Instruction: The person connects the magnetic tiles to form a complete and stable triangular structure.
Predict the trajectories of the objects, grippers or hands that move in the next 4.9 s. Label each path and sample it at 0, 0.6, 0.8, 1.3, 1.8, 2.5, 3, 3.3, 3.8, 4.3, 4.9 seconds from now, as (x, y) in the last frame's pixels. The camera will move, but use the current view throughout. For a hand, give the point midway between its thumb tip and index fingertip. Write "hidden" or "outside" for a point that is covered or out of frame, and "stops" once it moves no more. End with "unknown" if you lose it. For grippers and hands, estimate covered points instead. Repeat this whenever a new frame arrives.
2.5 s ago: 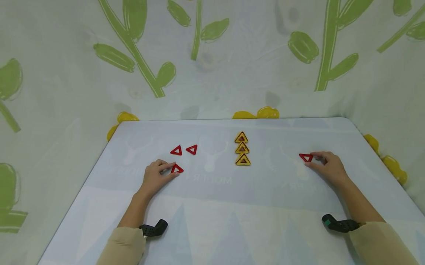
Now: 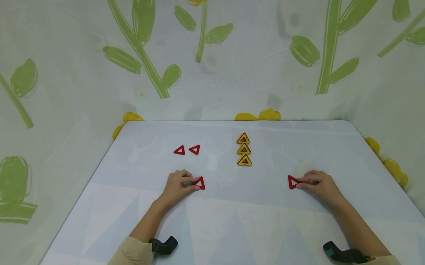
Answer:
red and yellow triangular magnetic tile: (200, 183) (209, 184) (211, 183) (218, 185) (225, 185) (233, 185) (237, 185) stops
red and yellow triangular magnetic tile: (293, 182) (283, 185) (279, 185) (272, 186) (265, 187) (257, 187) (252, 187) stops
left hand: (197, 185) (207, 185) (209, 185) (216, 186) (223, 186) (231, 185) (236, 186) (239, 186) (240, 186) (239, 186) (225, 173)
right hand: (298, 185) (288, 187) (283, 188) (276, 188) (269, 189) (260, 189) (255, 189) stops

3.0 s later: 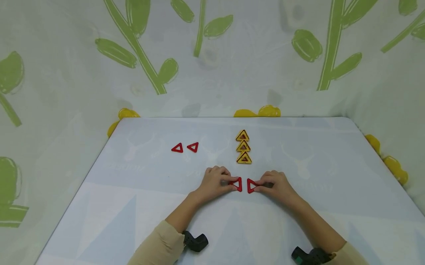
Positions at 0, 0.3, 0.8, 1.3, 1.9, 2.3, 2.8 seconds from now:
left hand: (236, 185) (239, 185) (239, 185) (239, 185) (224, 171) (209, 159) (193, 148)

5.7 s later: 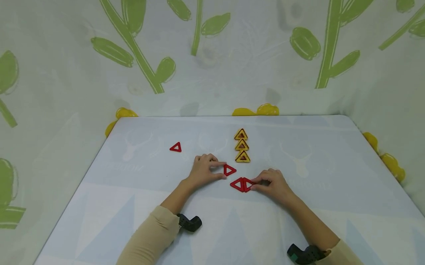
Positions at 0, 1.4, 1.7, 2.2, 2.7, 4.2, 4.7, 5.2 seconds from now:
red and yellow triangular magnetic tile: (176, 147) (176, 147) (176, 147) (176, 148) (177, 149) (203, 168) (213, 176) (221, 185)
left hand: (224, 171) (215, 168) (202, 160) (176, 146) (177, 150) (204, 168) (214, 177) (221, 185)

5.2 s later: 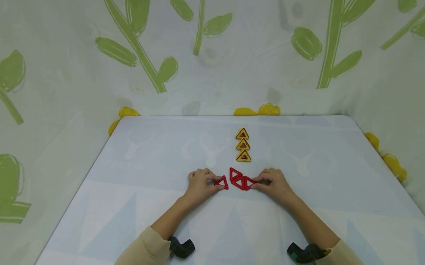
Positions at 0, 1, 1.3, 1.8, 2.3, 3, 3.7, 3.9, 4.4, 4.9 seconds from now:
red and yellow triangular magnetic tile: (222, 183) (231, 191) (233, 189) (234, 192) (234, 192) (238, 194) (243, 193) stops
left hand: (222, 184) (232, 192) (232, 191) (230, 185) (229, 179) (231, 180) (228, 180) (229, 180) (230, 178) (233, 180)

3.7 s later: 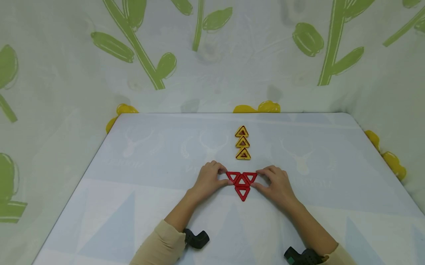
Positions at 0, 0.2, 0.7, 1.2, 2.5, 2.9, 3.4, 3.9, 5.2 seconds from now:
red and yellow triangular magnetic tile: (250, 177) (250, 177) (250, 176) (250, 176) (246, 178) (245, 178) (244, 178) (243, 181) (240, 182)
red and yellow triangular magnetic tile: (233, 177) (233, 176) (234, 176) (237, 176) (240, 177) (241, 177) (240, 179) (239, 184) (240, 186)
red and yellow triangular magnetic tile: (242, 192) (243, 192) (243, 192) (243, 193) (243, 192) (242, 192) (246, 191) (250, 192) (251, 186)
left hand: (228, 178) (229, 179) (229, 177) (232, 178) (238, 182) (237, 180) (237, 178) (238, 186) (235, 188)
right hand: (253, 180) (254, 180) (253, 179) (252, 177) (249, 184) (248, 184) (248, 183) (244, 190) (253, 188)

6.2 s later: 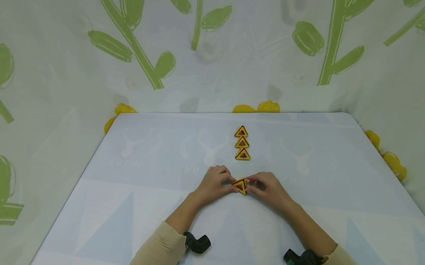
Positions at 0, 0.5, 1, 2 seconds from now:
red and yellow triangular magnetic tile: (242, 188) (242, 184) (242, 180) (243, 170)
red and yellow triangular magnetic tile: (240, 181) (239, 179) (240, 176) (241, 165)
red and yellow triangular magnetic tile: (240, 186) (242, 183) (242, 179) (243, 168)
red and yellow triangular magnetic tile: (247, 184) (247, 181) (246, 176) (247, 166)
left hand: (235, 188) (235, 186) (236, 183) (237, 171)
right hand: (246, 186) (247, 184) (246, 182) (246, 171)

